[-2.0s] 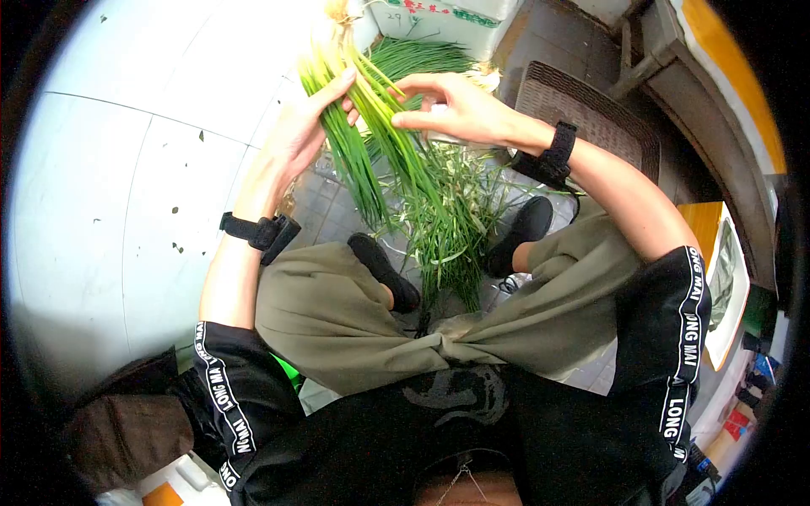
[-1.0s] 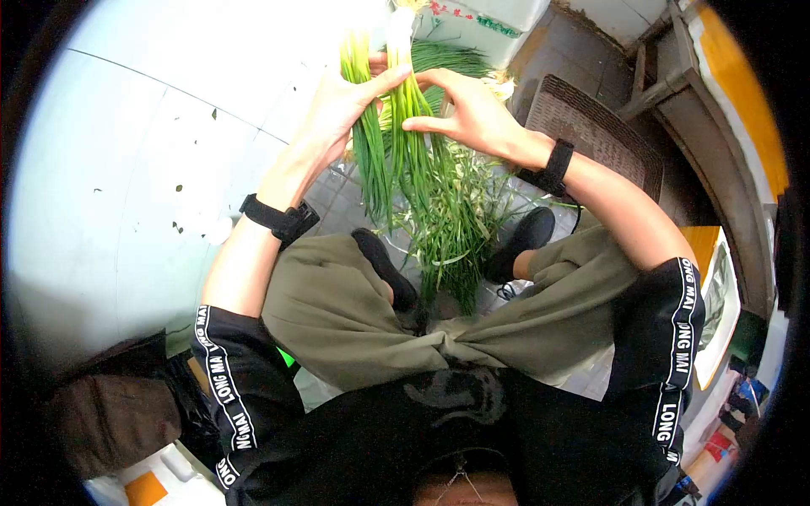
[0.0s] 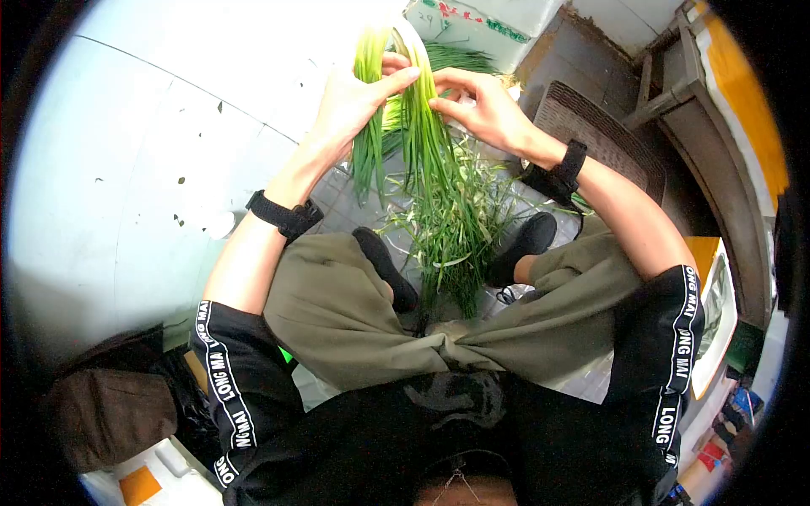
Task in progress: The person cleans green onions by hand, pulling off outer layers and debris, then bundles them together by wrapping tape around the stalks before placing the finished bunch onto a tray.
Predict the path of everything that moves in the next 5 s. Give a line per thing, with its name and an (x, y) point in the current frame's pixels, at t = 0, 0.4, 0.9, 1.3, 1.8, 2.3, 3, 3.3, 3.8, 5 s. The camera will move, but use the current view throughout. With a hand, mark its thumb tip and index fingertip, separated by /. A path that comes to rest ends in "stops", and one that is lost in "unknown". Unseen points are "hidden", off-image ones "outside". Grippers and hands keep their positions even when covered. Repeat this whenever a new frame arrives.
left hand: (417, 70)/(411, 67) (409, 65)/(406, 69) (411, 70)/(407, 73) (397, 65)/(394, 61) (408, 55)/(401, 54) (406, 52)/(397, 59) (418, 72)/(408, 57) (427, 82)/(415, 59) (434, 96)/(420, 80) (431, 115)/(424, 88)
right hand: (435, 101)/(428, 81) (435, 96)/(428, 76) (433, 101)/(432, 84) (443, 90)/(443, 65) (440, 88)/(443, 72) (424, 75)/(436, 66) (428, 75)/(438, 76) (429, 73)/(430, 73) (427, 37)/(429, 32) (431, 70)/(433, 62)

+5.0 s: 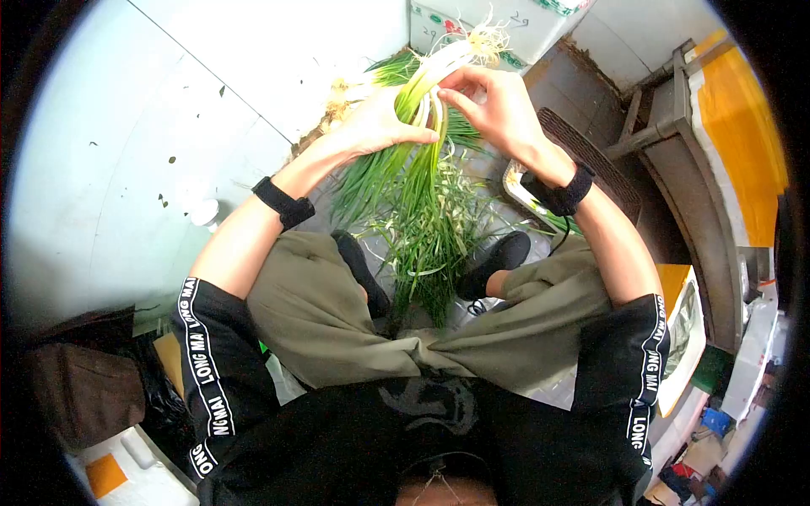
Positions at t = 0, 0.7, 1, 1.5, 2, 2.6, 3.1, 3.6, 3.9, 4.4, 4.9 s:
bunch of green onions: (415, 124) (415, 127) (412, 127) (416, 123) (410, 109) (411, 104) (414, 108) (416, 99) (413, 91) (410, 101) (414, 108)
left hand: (438, 133)/(433, 106) (438, 118)/(429, 102) (434, 116)/(426, 104) (433, 111)/(427, 101) (434, 102)/(419, 97) (433, 99)/(421, 89) (436, 103)/(427, 93) (436, 94)/(425, 81) (433, 88)/(421, 80) (435, 95)/(422, 87) (426, 106)/(421, 93)
right hand: (445, 90)/(446, 83) (453, 82)/(458, 75) (448, 97)/(450, 86) (460, 91)/(463, 77) (458, 101)/(460, 95) (450, 92)/(455, 65) (449, 94)/(449, 75) (447, 77)/(447, 59) (447, 65)/(450, 60) (442, 67)/(449, 57) (449, 87)/(443, 72)

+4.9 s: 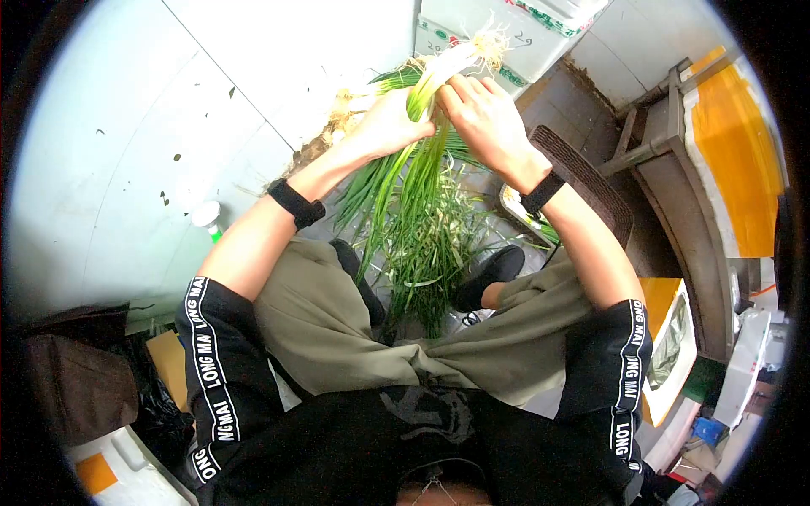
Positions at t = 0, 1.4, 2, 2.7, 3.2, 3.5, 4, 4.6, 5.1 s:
left hand: (431, 123)/(427, 110) (433, 113)/(426, 100) (444, 111)/(433, 95) (434, 85)/(421, 80) (431, 85)/(421, 82) (431, 86)/(423, 83) (434, 87)/(424, 85) (432, 98)/(425, 87) (444, 118)/(442, 94)
right hand: (454, 106)/(449, 91) (482, 97)/(489, 85) (446, 121)/(450, 114) (436, 125)/(452, 108) (441, 125)/(443, 97) (436, 125)/(440, 106) (434, 113)/(434, 104) (442, 115)/(446, 107) (469, 87)/(475, 81)

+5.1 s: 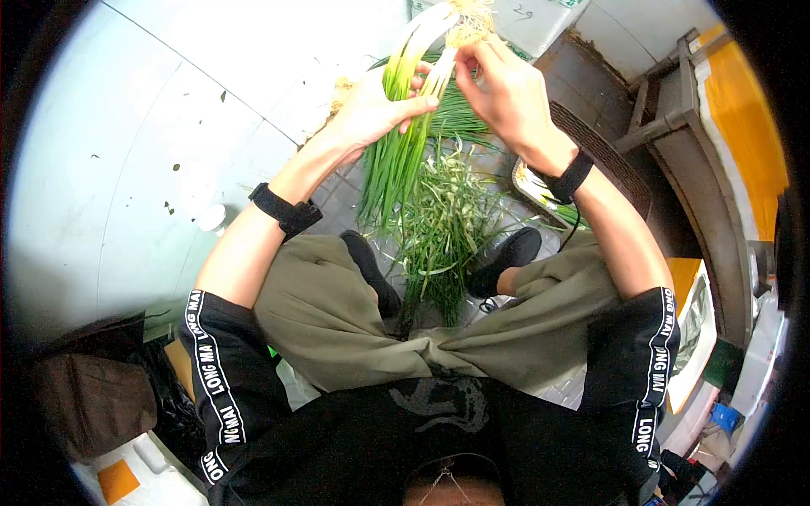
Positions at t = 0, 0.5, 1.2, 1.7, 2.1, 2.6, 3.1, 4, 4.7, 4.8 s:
bunch of green onions: (408, 111) (406, 110) (406, 110) (406, 110) (414, 110) (408, 108) (405, 112) (389, 111) (409, 110) (409, 112)
left hand: (438, 98)/(434, 73) (431, 91)/(432, 69) (437, 92)/(428, 85) (434, 89)/(431, 84) (442, 91)/(434, 76) (429, 85)/(423, 67) (426, 82)/(435, 70) (406, 80)/(412, 65) (447, 103)/(442, 77) (445, 102)/(438, 78)
right hand: (461, 62)/(467, 55) (470, 60)/(478, 43) (454, 72)/(464, 60) (442, 84)/(455, 63) (441, 75)/(456, 62) (439, 61)/(448, 58) (455, 48)/(462, 43) (467, 126)/(473, 116) (458, 74)/(451, 87) (462, 67)/(454, 81)

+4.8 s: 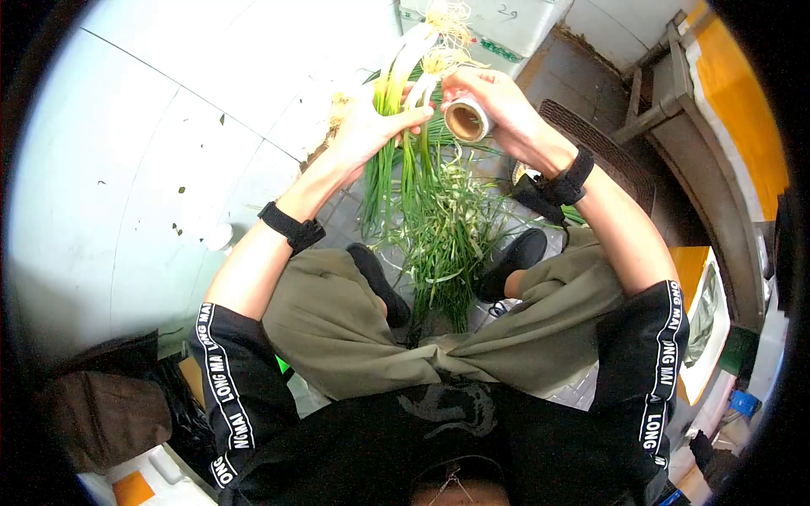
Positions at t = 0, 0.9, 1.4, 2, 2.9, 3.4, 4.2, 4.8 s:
bunch of green onions: (400, 124) (388, 124) (381, 126) (403, 129) (396, 127) (444, 130) (409, 130) (424, 131)
roll of clear tape: (466, 119) hidden hidden hidden hidden (494, 136) hidden hidden
left hand: (433, 111)/(425, 88) (398, 86)/(406, 77) (393, 83)/(403, 69) (415, 85)/(427, 74) (409, 76)/(408, 69) (367, 67)/(383, 65) (406, 79)/(420, 65) (444, 106)/(434, 96)
right hand: (447, 75)/(441, 91) (484, 156)/(486, 141) (463, 166)/(464, 150) (439, 84)/(447, 73) (418, 131)/(428, 110) (459, 106)/(447, 98) (444, 141)/(435, 111) (437, 136)/(434, 113)

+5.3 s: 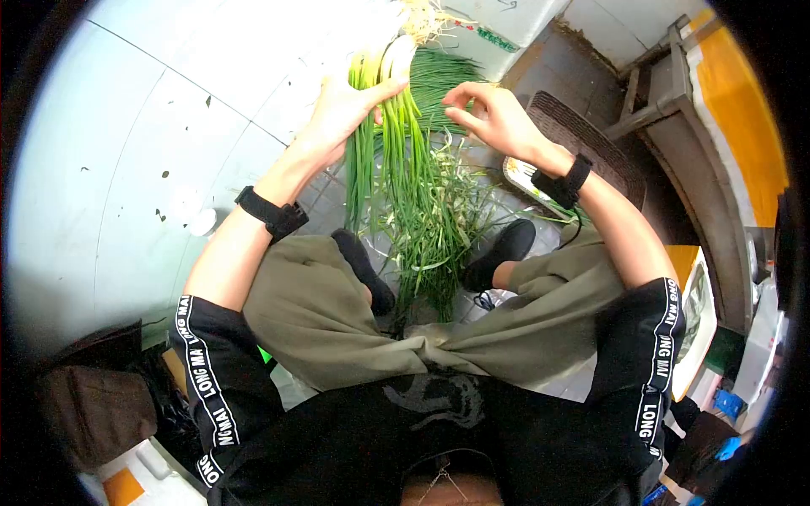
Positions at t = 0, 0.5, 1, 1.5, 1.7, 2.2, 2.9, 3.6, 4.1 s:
bunch of green onions: (385, 114) (390, 110) (393, 112) (434, 101) (442, 101) (444, 114) (423, 108) (419, 94) (422, 102)
roll of clear tape: hidden hidden hidden (476, 145) (493, 140) (508, 183) hidden hidden hidden
left hand: (409, 79)/(395, 74) (415, 73)/(402, 72) (418, 78)/(402, 68) (394, 66)/(400, 61) (420, 77)/(425, 72) (467, 85)/(462, 80) (433, 55)/(429, 62) (420, 48)/(417, 57) (436, 61)/(428, 55)
right hand: (451, 115)/(446, 98) (430, 124)/(432, 113) (394, 137)/(421, 104) (444, 115)/(419, 92) (460, 107)/(436, 85) (470, 158)/(442, 144) (448, 115)/(454, 100) (456, 90)/(465, 67) (454, 88)/(455, 83)

